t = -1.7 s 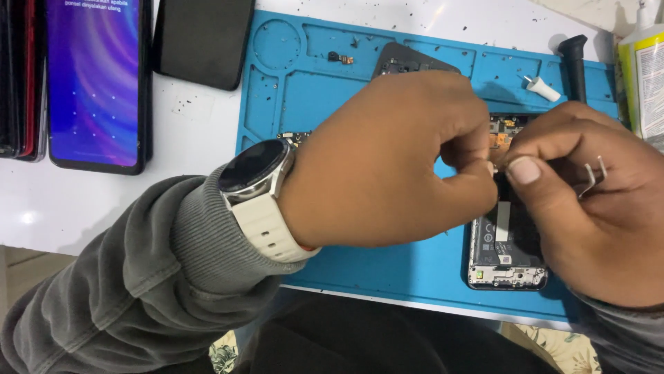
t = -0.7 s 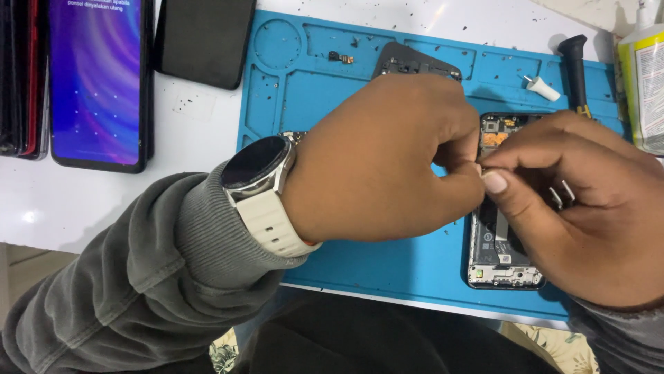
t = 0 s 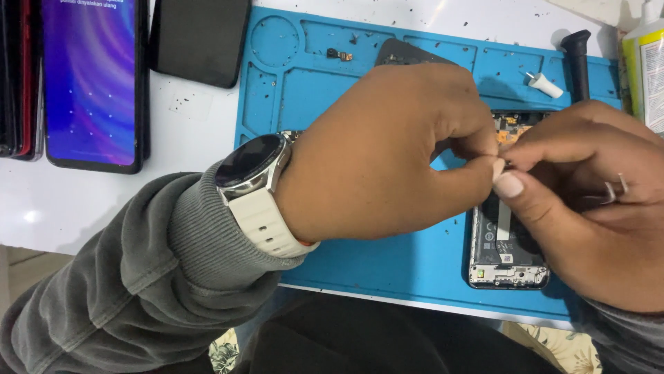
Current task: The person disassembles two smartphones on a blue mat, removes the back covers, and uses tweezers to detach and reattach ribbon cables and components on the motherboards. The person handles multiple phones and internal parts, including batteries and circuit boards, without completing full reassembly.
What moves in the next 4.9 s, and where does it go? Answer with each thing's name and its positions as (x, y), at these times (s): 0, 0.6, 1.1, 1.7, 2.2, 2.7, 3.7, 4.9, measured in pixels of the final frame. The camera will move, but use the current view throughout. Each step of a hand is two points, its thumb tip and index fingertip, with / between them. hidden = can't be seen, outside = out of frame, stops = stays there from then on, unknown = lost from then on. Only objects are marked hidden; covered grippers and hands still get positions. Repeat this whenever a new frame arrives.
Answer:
curved metal tweezers: (614, 193) outside (601, 135) (592, 146) (587, 155) (581, 157) (593, 149) hidden
phone motherboard with camera modules: hidden (418, 184) (418, 184) (418, 184) (418, 184) (418, 184) (406, 172) (543, 119)
tiny black phone component: (506, 166) (574, 105) (534, 120) (527, 120) hidden hidden hidden hidden
left hand: (493, 163)/(475, 174) (501, 109)/(491, 129) (499, 106)/(490, 125) (493, 96)/(479, 117) (449, 92)/(428, 91) (442, 101)/(427, 104) (399, 154)/(420, 127) (500, 74)/(490, 77)
right hand: (506, 166)/(512, 154) (591, 104)/(591, 86) (545, 121)/(541, 115) (542, 123)/(541, 104) (543, 136)/(543, 110) (545, 134)/(540, 113) (544, 142)/(542, 108) (604, 91)/(591, 82)

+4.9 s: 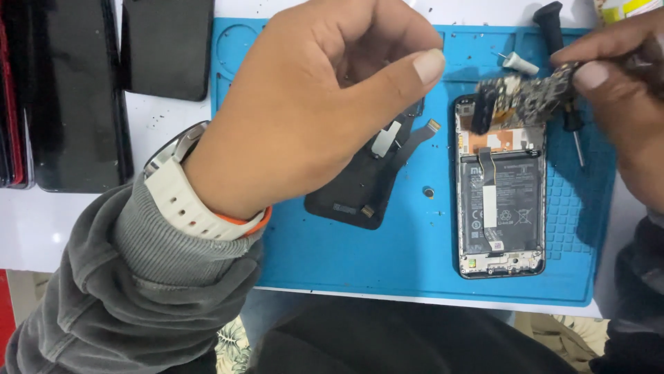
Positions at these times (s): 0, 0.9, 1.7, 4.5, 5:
curved metal tweezers: hidden (635, 96) (617, 104) hidden hidden
phone motherboard with camera modules: (524, 99) (507, 123) stops
small round vibration motor: (428, 192) (428, 192) (428, 192) hidden (502, 193)
left hand: (430, 63)/(432, 65) (449, 78)/(439, 86) (440, 78)/(432, 90) (402, 156)/(415, 173) (489, 180)/(488, 173)
right hand: (584, 63)/(571, 54) (553, 85)/(549, 85) (527, 109)/(543, 85) (574, 185)/(582, 169) (507, 220)/(505, 179)

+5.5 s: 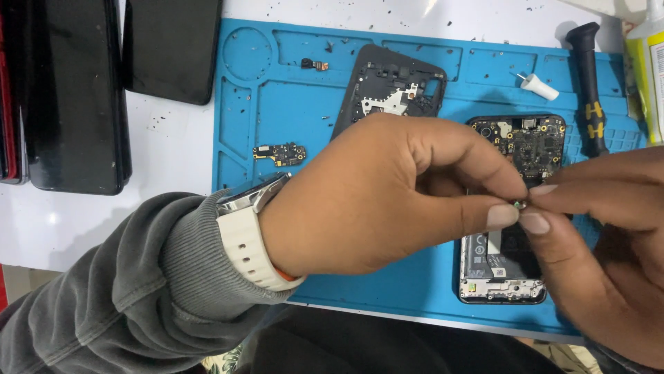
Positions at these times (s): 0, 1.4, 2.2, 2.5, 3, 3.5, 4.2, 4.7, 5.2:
small round vibration motor: (520, 205) (556, 178) (554, 175) (550, 175) (552, 171) (554, 173) hidden hidden hidden
left hand: (512, 215)/(519, 204) (439, 188)/(425, 176) (441, 179)/(422, 178) (441, 183)/(421, 178) (444, 182)/(423, 176) (449, 187)/(454, 163) (439, 205)/(491, 163) (438, 215)/(492, 173) (436, 214)/(488, 174)
right hand: (535, 212)/(542, 193) (565, 191)/(556, 163) (571, 198)/(560, 168) (564, 188)/(555, 167) (562, 181)/(568, 178) (553, 177)/(558, 170) (578, 212)/(561, 172) (578, 207)/(554, 151) (588, 187)/(553, 153)

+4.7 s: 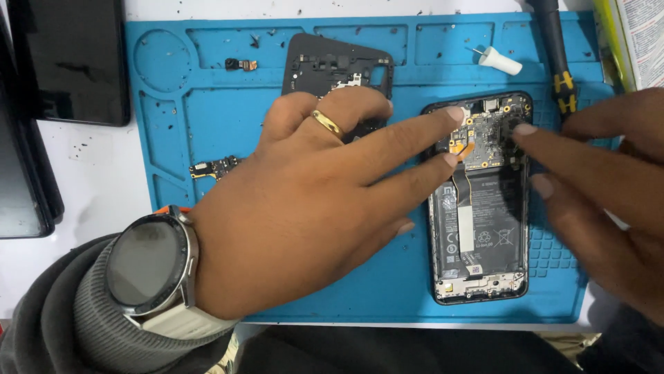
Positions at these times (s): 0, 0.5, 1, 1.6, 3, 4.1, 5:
curved metal tweezers: hidden (571, 189) (571, 189) hidden (573, 177) (502, 173) (496, 173)
opened smartphone with exposed battery: (478, 197) (478, 197) (478, 197) (478, 197) (476, 205) (458, 206) (458, 206)
phone motherboard with camera modules: (483, 135) (483, 135) (483, 135) (483, 135) (445, 154) (437, 151) (436, 151)
left hand: (396, 216)/(444, 167) (393, 216)/(441, 168) (392, 220)/(444, 170) (443, 245)/(462, 169) (419, 208)/(424, 184) (399, 168)/(392, 199) (400, 186)/(377, 207)
right hand: (552, 189)/(521, 128) (564, 163)/(523, 129) (569, 168)/(523, 132) (558, 167)/(518, 131) (562, 199)/(574, 181) (516, 195)/(501, 182) (503, 201)/(508, 175)

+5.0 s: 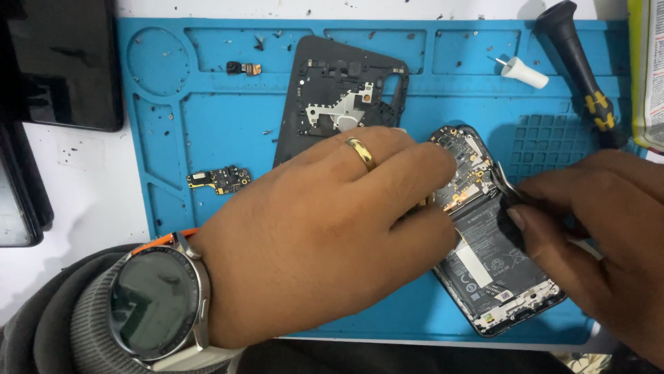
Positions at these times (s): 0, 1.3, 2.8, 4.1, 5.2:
curved metal tweezers: (521, 197) (525, 201) (536, 170) (543, 196) (549, 181)
phone motherboard with camera modules: (456, 172) (457, 160) (416, 118) (407, 116) (405, 119)
left hand: (415, 207)/(390, 231) (406, 200)/(474, 165) (364, 214)/(422, 164) (364, 196)/(402, 154) (371, 176)/(397, 138)
right hand: (520, 219)/(526, 192) (523, 223)/(531, 189) (562, 199)/(529, 138) (514, 198)/(491, 165) (512, 173)/(512, 195)

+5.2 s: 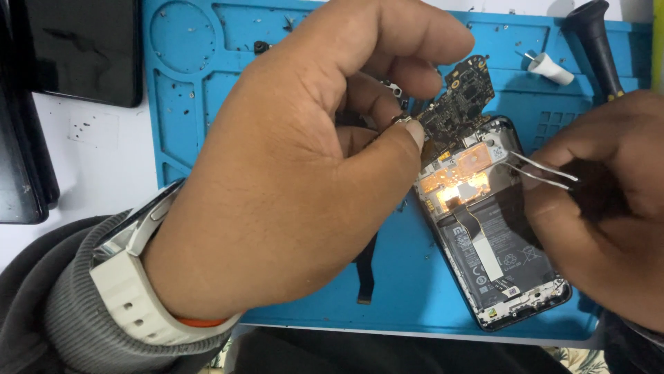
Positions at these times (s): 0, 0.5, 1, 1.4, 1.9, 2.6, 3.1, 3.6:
curved metal tweezers: (569, 182) (572, 180) (590, 178) (581, 184) (586, 184) (586, 181) (578, 184) (577, 184)
phone motherboard with camera modules: (446, 112) (456, 130) (462, 130) (468, 137) (484, 155) (493, 170) (493, 175) (483, 174)
left hand: (408, 168)/(440, 130) (427, 153)/(454, 120) (431, 148)/(454, 119) (443, 126)/(465, 104) (464, 176)/(487, 147) (443, 210)/(469, 181) (433, 181)/(478, 182) (448, 191)/(462, 200)
right hand: (532, 173)/(531, 194) (520, 162)/(530, 151) (524, 158)/(529, 148) (539, 188)/(500, 142) (528, 189)/(531, 168) (527, 186)/(540, 173) stops

